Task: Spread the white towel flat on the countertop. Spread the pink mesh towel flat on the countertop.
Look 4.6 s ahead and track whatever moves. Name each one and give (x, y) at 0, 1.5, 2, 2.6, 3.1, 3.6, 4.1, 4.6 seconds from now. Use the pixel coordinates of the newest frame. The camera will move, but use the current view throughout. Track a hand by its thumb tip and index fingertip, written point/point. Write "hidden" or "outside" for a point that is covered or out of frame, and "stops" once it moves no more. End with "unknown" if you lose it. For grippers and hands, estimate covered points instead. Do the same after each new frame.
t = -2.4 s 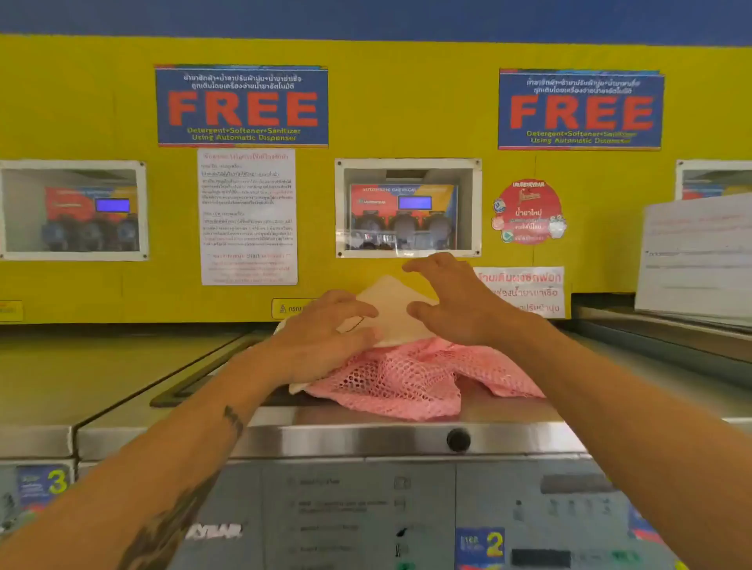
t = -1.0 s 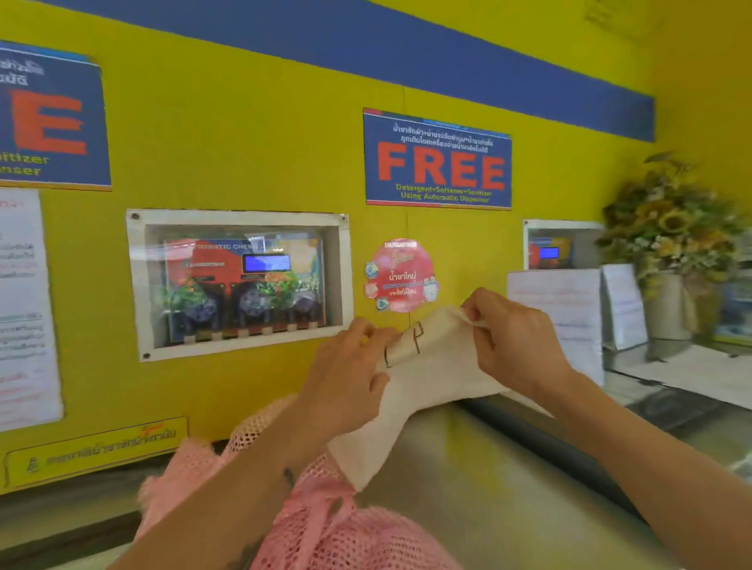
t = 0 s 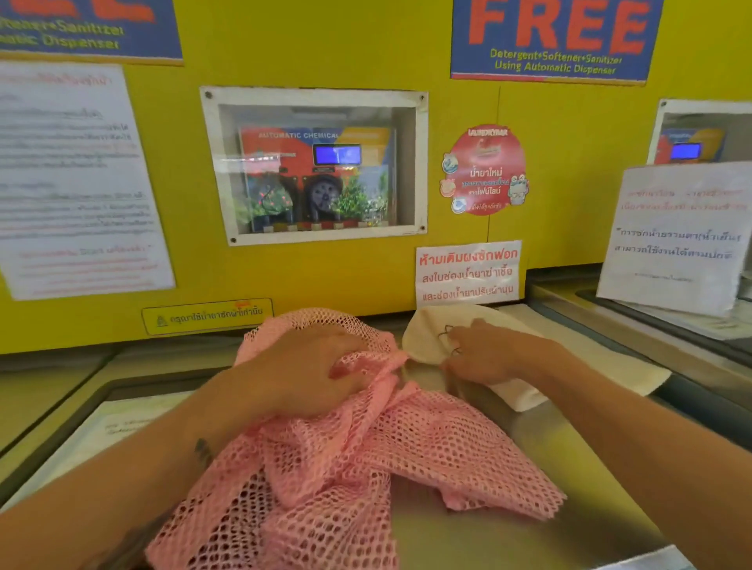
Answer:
white cloth towel: (546, 350) (596, 381) stops
pink mesh towel: (353, 476) (353, 476) (353, 476) (382, 458) (288, 410) (198, 412) (174, 406) (170, 404)
pink mesh towel: (347, 358) (470, 314) (470, 323) (509, 334) (529, 319) stops
left hand: (372, 375)/(377, 341) (436, 329)/(431, 264) (455, 258)/(476, 260) (421, 436)/(426, 376) (281, 304)/(294, 282) (94, 373)/(118, 324) (157, 398)/(175, 371) (139, 381)/(152, 378)
right hand: (445, 363)/(446, 331) (575, 285)/(575, 287) (478, 333)/(463, 270) (554, 361)/(522, 298) (330, 377)/(311, 306) (312, 337)/(284, 316) (284, 354)/(272, 338) (287, 375)/(285, 375)

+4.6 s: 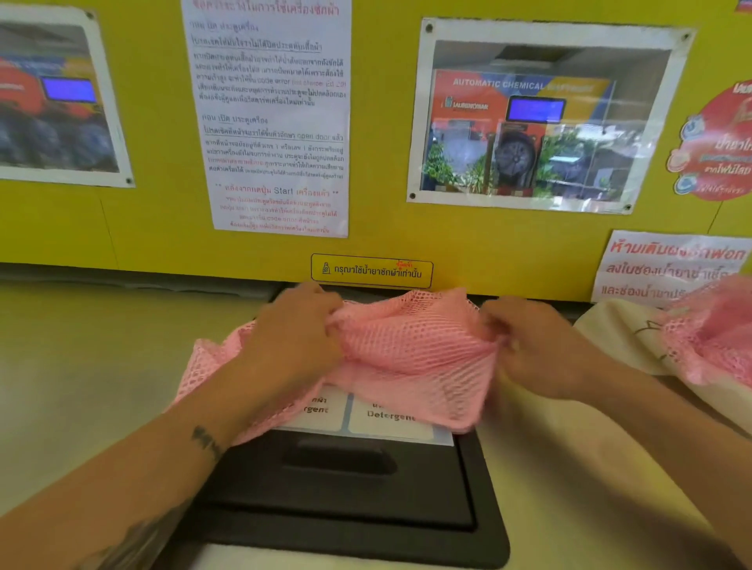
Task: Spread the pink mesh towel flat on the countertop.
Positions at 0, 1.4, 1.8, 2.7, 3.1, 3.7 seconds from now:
pink mesh towel: (364, 353) (388, 408) (379, 391) (416, 446) (415, 440) (428, 432)
left hand: (336, 324)/(344, 323) (389, 356)/(408, 338) (356, 358)/(362, 330) (399, 334)/(401, 349) (341, 339)/(354, 303) (394, 308)/(405, 320)
right hand: (492, 349)/(487, 349) (477, 369)/(443, 327) (543, 337)/(517, 323) (491, 366)/(467, 340) (590, 328)/(566, 311) (535, 356)/(501, 315)

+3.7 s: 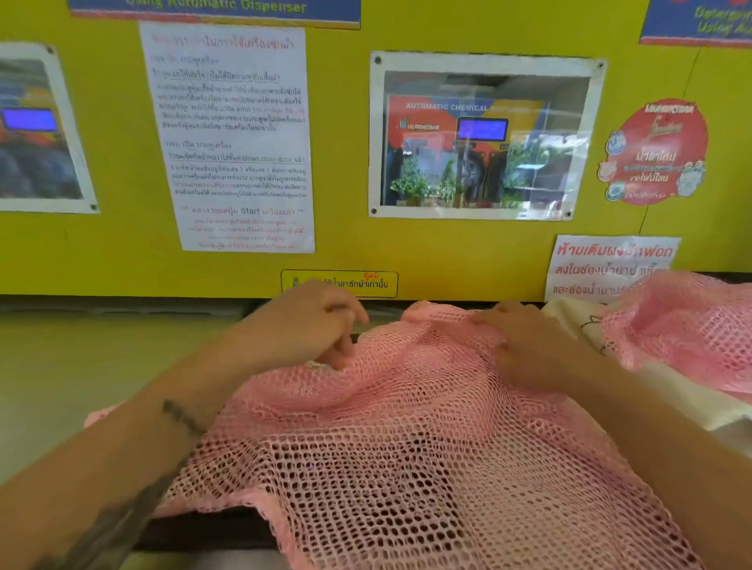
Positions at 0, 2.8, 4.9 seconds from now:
pink mesh towel: (399, 435) (323, 463) (323, 458)
left hand: (356, 317)/(367, 328) (265, 331)/(253, 332) (277, 375)/(271, 334)
right hand: (491, 355)/(460, 318) (341, 396)/(336, 337) (359, 368)/(366, 329)

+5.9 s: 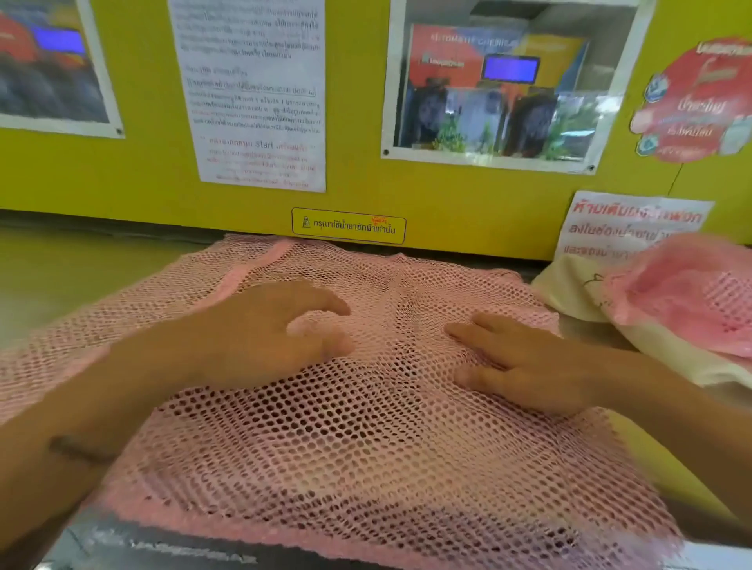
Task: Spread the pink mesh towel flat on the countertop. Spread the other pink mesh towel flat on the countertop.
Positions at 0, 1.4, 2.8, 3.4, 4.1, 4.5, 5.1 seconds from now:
pink mesh towel: (364, 400) (377, 422) (321, 418) stops
pink mesh towel: (687, 294) (687, 294) outside (433, 257) (417, 335) (384, 309) (389, 293)
left hand: (358, 336)/(359, 308) (182, 329)/(147, 315) (647, 230)/(673, 243) (337, 129)/(318, 156) (321, 279)/(340, 248) (243, 151)/(261, 148) (222, 264)/(233, 254)
right hand: (453, 378)/(443, 325) (435, 354)/(422, 301) (717, 271)/(671, 241) (438, 200)/(427, 194) (482, 281)/(437, 260) (462, 309)/(422, 261) (448, 272)/(421, 257)

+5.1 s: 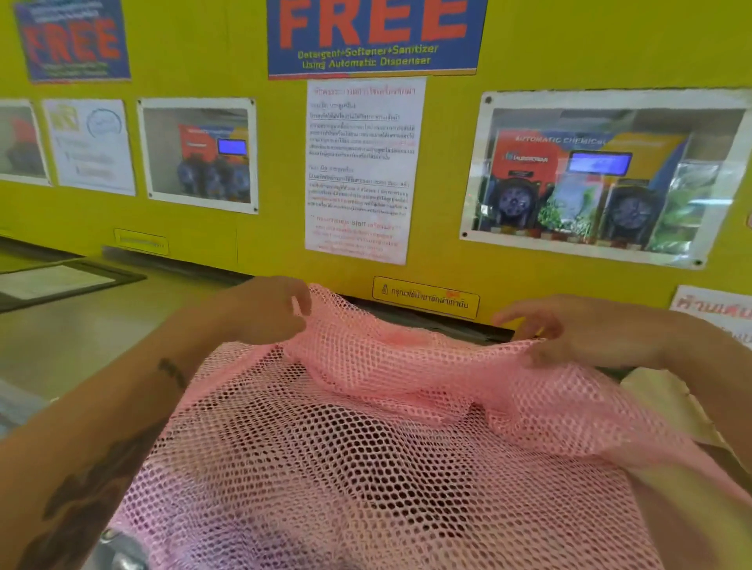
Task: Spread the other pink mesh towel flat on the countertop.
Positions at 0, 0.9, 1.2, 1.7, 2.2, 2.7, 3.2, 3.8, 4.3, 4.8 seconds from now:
pink mesh towel: (447, 376) (421, 374) (399, 349) (380, 459) (383, 452) (360, 454) (378, 447) (350, 440) (322, 400) (269, 436)
left hand: (309, 326)/(319, 317) (380, 357)/(382, 369) (338, 278)/(341, 297) (305, 349)/(319, 336) (293, 365)/(307, 362) (259, 308)/(277, 317) (282, 359)/(287, 317) (228, 330)/(246, 295) (151, 272)/(140, 284) outside
right hand: (512, 361)/(485, 341) (476, 423)/(464, 415) (436, 368)/(420, 367) (445, 390)/(421, 384) (429, 371)/(412, 353) (428, 383)/(392, 344) (498, 350)/(472, 339) (460, 355)/(453, 351) (403, 254)/(395, 252) (286, 321)/(285, 315)

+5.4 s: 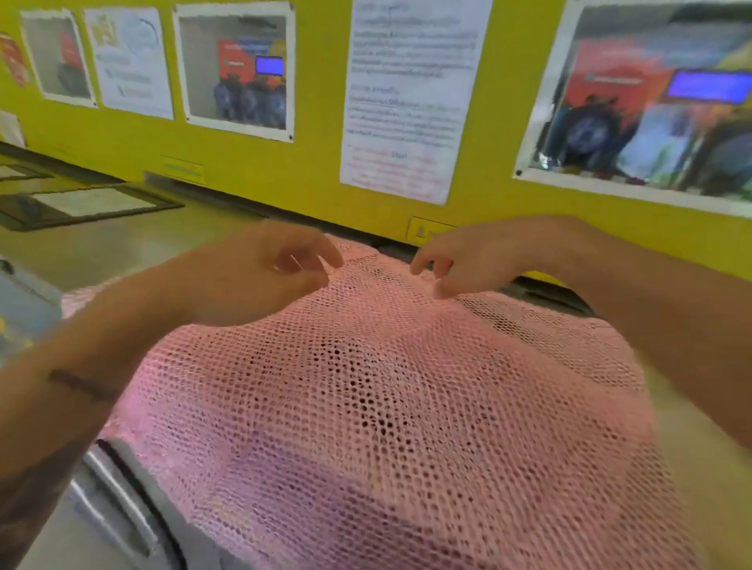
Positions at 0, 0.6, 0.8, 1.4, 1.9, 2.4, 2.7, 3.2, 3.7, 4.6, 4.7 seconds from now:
pink mesh towel: (376, 405) (432, 426) (429, 415) (457, 395) (464, 416) (343, 365) (287, 348) (291, 365) (441, 438) (452, 395) (441, 380)
left hand: (335, 281)/(354, 269) (659, 481)/(594, 463) (749, 534)/(643, 470) (691, 540)/(644, 498) (569, 386)/(556, 387) (247, 299)/(237, 283) (217, 295)/(209, 273) (185, 267)/(187, 262) (496, 377)/(500, 357) (577, 462)/(563, 357) (523, 454)/(533, 343)
right hand: (436, 295)/(414, 274) (612, 394)/(558, 342) (634, 308)/(604, 276) (637, 315)/(645, 325) (559, 302)/(531, 297) (347, 258)/(344, 239) (299, 271)/(322, 253) (301, 265)/(311, 240) (581, 383)/(514, 339) (566, 335)/(518, 308) (564, 312)/(520, 290)

